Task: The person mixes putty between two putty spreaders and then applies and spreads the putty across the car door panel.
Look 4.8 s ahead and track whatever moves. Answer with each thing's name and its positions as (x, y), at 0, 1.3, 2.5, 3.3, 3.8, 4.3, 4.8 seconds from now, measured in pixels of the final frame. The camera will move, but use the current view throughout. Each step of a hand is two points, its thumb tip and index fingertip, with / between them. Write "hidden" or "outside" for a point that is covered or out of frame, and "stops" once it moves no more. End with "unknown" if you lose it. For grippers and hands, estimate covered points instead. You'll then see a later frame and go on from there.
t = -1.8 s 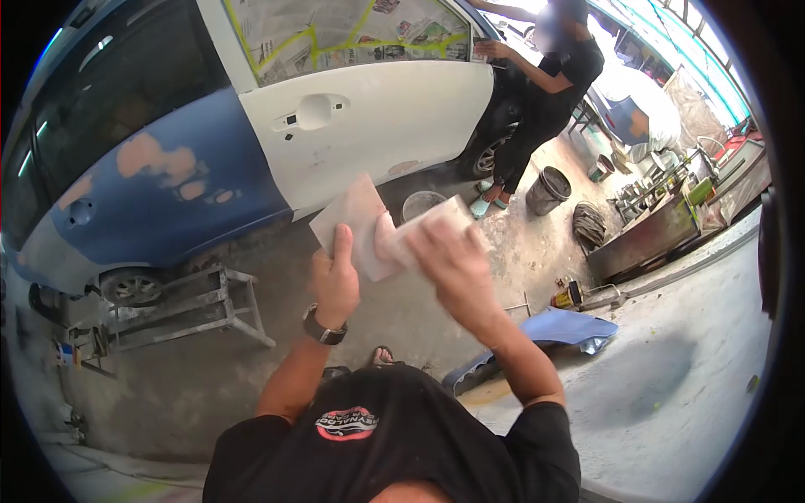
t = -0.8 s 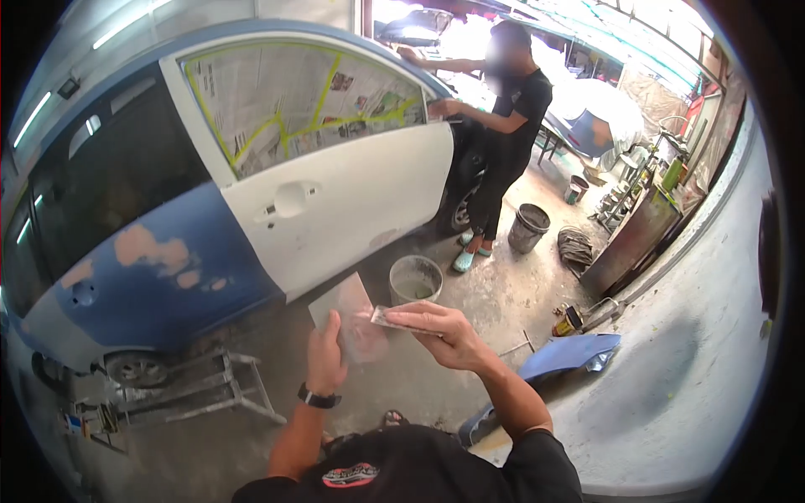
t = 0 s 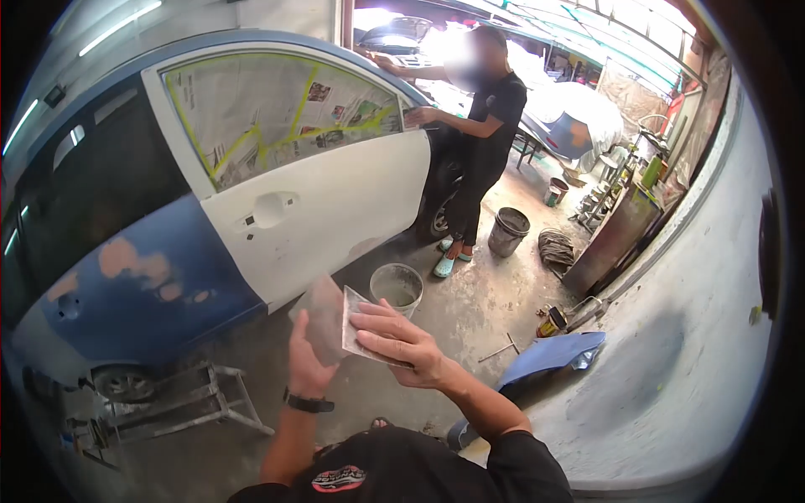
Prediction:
metal putty spreader: (320, 318) (316, 327) (318, 335) (304, 336) (298, 333) (289, 345) (245, 367)
metal putty spreader: (372, 329) (365, 334) (362, 347) (367, 316) (342, 337) (356, 346) (274, 323)
left hand: (300, 310)/(328, 302) (300, 328)/(313, 325) (303, 330)/(320, 346) (285, 333)/(302, 321) (288, 337)/(306, 340) (271, 341)/(289, 332) (231, 365)/(251, 374)
right hand: (376, 355)/(352, 340) (383, 353)/(362, 336) (373, 380)/(344, 376) (382, 338)/(353, 326) (366, 358)/(330, 344) (378, 349)/(346, 339) (296, 345)/(261, 339)

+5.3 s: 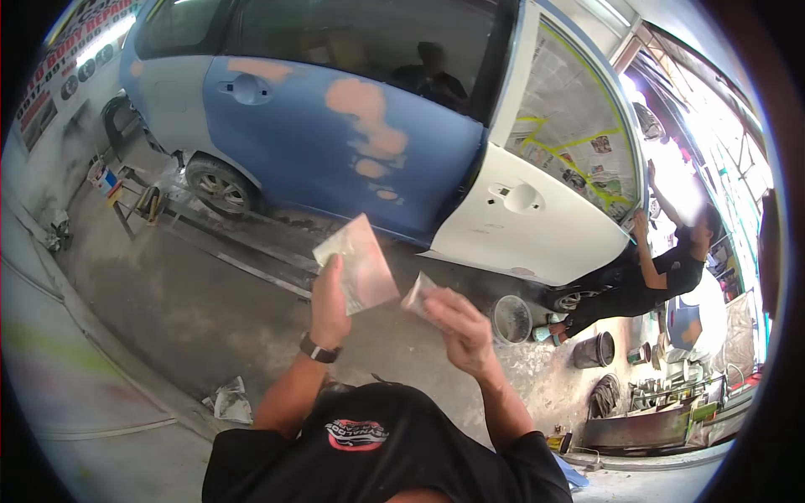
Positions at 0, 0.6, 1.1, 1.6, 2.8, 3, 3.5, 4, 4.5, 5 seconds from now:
metal putty spreader: (357, 265) (262, 273) (170, 227) (154, 146) (169, 95) (170, 93) (152, 131) (153, 123) (156, 120) (197, 88)
metal putty spreader: (426, 301) (292, 262) (214, 236) (158, 142) (181, 111) (192, 115) (230, 71) stops
left hand: (338, 261)/(356, 259) (242, 266)/(262, 261) (159, 224)/(173, 236) (150, 151)/(166, 142) (163, 95)/(171, 97) (164, 94)/(169, 94) (144, 124)/(153, 126) (145, 118)/(154, 119) (149, 115)/(158, 115) (191, 81)/(205, 81)
right hand: (437, 326)/(420, 307) (314, 277)/(280, 257) (225, 257)/(196, 250) (165, 161)/(148, 142) (171, 131)/(168, 110) (187, 126)/(187, 111) (224, 78)/(226, 62) stops

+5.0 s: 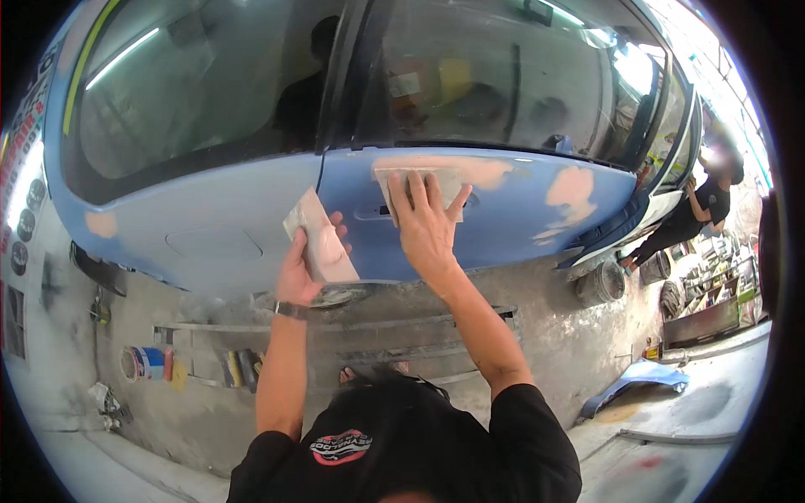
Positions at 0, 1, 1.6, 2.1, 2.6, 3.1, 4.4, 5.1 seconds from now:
metal putty spreader: (321, 239) (322, 218) stops
metal putty spreader: (420, 195) (414, 202) (412, 190) (443, 181) (431, 203) (442, 180) (458, 196) (473, 179)
left hand: (293, 228)/(322, 214) (297, 208)/(321, 193) stops
right hand: (407, 210)/(397, 175) (404, 213)/(391, 181) (401, 205)/(391, 172) (431, 192)/(424, 162) (422, 214)/(413, 182) (431, 191)/(424, 160) (448, 207)/(445, 181) (460, 190)/(460, 160)

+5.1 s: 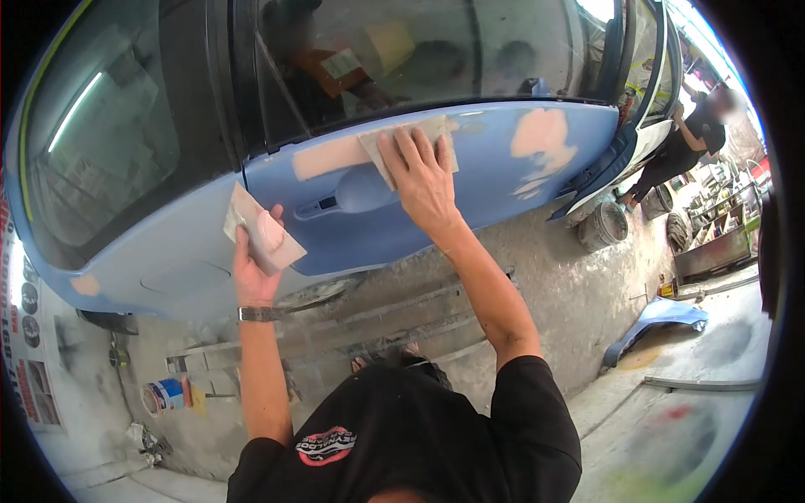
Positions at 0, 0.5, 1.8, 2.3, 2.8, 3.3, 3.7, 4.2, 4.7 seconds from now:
metal putty spreader: (409, 151) (401, 178) (440, 151) (435, 152) (425, 182) (438, 145) (431, 156) (438, 175) (427, 175)
right hand: (398, 166)/(387, 135) (393, 193)/(382, 163) (426, 166)/(419, 136) (422, 162)/(417, 132) (414, 192)/(410, 165) (426, 159)/(418, 129) (420, 167)/(413, 138) (425, 187)/(420, 158) (415, 182)/(410, 156)

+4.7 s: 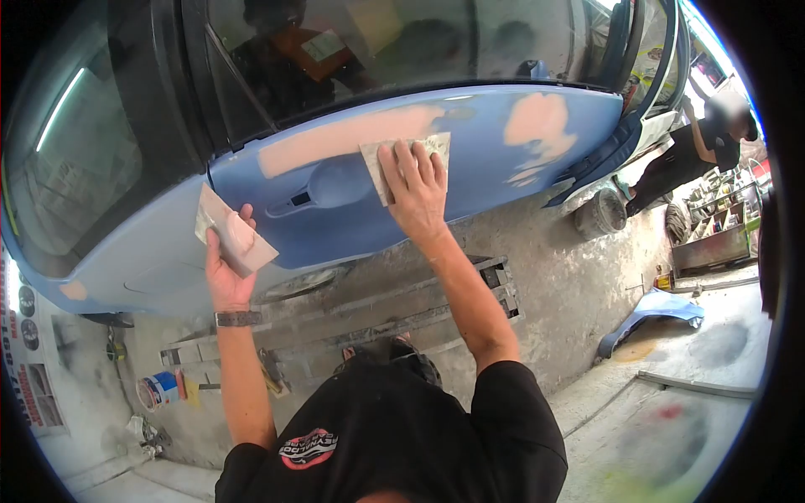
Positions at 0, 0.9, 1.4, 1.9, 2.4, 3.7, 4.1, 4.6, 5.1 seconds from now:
metal putty spreader: (235, 233) (311, 221) (256, 220) (254, 230) stops
metal putty spreader: (406, 167) (414, 253) (458, 170) (456, 137) (417, 192) (442, 176) (455, 130) (430, 170) (458, 137)
left hand: (207, 231)/(229, 207) (287, 230)/(314, 214) (223, 224)/(247, 199) stops
right hand: (393, 175)/(386, 147) (401, 282)/(384, 253) (436, 182)/(433, 151) (440, 140)/(438, 115) (406, 194)/(407, 168) (427, 183)/(425, 155) (442, 144)/(435, 113) (418, 179)/(416, 151) (445, 150)/(443, 118)

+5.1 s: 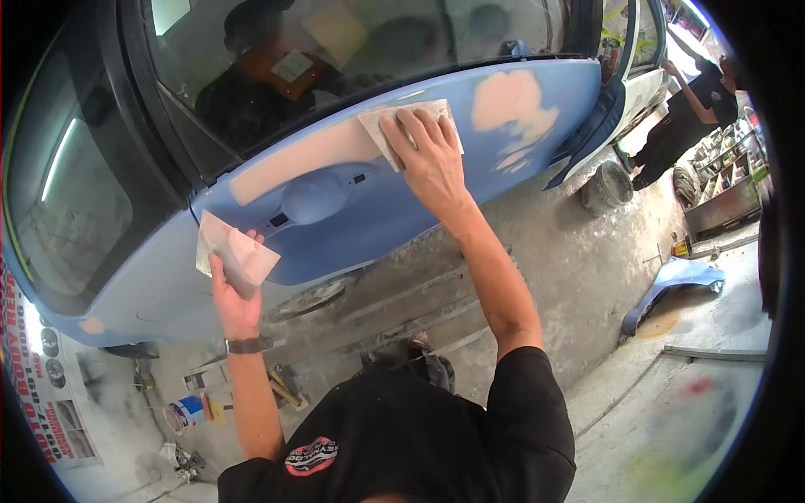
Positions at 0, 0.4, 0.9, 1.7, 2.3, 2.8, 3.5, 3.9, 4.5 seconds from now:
metal putty spreader: (235, 254) (236, 254) (253, 258) (296, 233) (261, 254) (260, 250) (255, 250) stops
metal putty spreader: (411, 133) (401, 159) (406, 205) (400, 247) (434, 129) (428, 130) (426, 126) (425, 175) (436, 113)
left hand: (209, 254)/(230, 229) (209, 254)/(231, 230) (228, 258)/(246, 237) (277, 245)/(303, 228) (233, 257)/(251, 237) (231, 256)/(248, 235) (229, 254)/(245, 232) stops
right hand: (402, 149)/(390, 119) (393, 170)/(382, 142) (404, 229)/(392, 192) (396, 290)/(366, 258) (418, 148)/(409, 117) (413, 148)/(404, 120) (414, 146)/(401, 116) (413, 188)/(402, 160) (426, 134)/(415, 106)

